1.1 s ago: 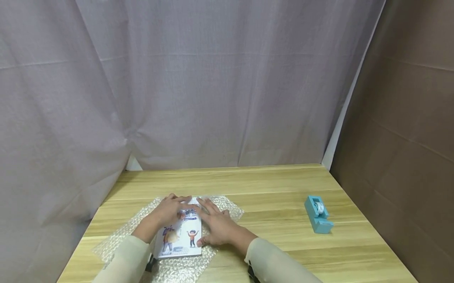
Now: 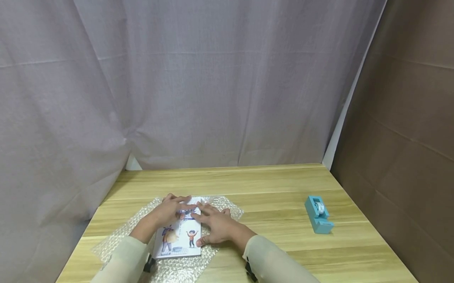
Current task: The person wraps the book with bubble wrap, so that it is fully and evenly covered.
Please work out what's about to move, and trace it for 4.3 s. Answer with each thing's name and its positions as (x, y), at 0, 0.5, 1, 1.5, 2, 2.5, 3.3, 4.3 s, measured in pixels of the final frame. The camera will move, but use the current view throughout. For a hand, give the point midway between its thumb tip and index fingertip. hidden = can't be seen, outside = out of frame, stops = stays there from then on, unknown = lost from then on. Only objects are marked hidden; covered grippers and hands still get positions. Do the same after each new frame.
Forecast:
left hand: (198, 210) (198, 209) (198, 209) (198, 209) (198, 209) (194, 215) (185, 224) (173, 254)

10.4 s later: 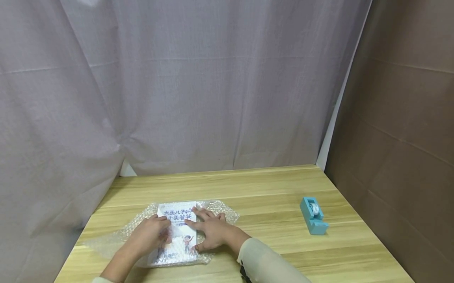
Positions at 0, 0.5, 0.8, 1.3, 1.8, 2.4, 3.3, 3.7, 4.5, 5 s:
left hand: (176, 234) (180, 230) (179, 230) (180, 233) (182, 226) stops

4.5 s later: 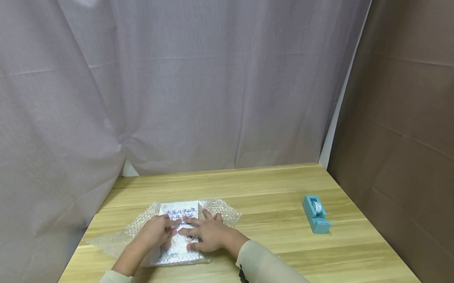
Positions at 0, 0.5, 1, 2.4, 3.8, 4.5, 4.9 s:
left hand: (187, 225) (187, 226) (187, 225) (159, 216) (132, 222) (130, 222) (137, 217)

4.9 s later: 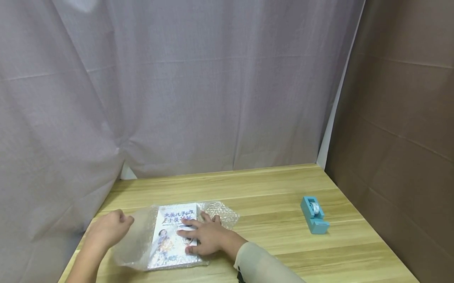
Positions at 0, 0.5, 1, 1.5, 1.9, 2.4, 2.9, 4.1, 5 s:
clear bubble wrap sheet: (167, 237) (170, 237) (173, 237) (176, 237) (178, 236) (179, 236) (181, 236) (184, 236) (185, 236)
left hand: (135, 220) (140, 218) (148, 217) (155, 217) (161, 217) (168, 218) (177, 220) (187, 232) (190, 235)

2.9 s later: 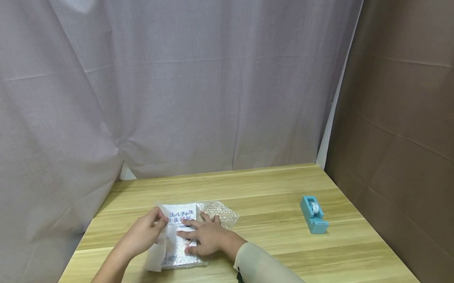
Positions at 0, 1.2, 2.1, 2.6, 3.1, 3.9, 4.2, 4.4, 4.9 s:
left hand: (176, 220) (186, 233) (190, 236) (193, 236) (196, 230) (198, 242) (197, 240) stops

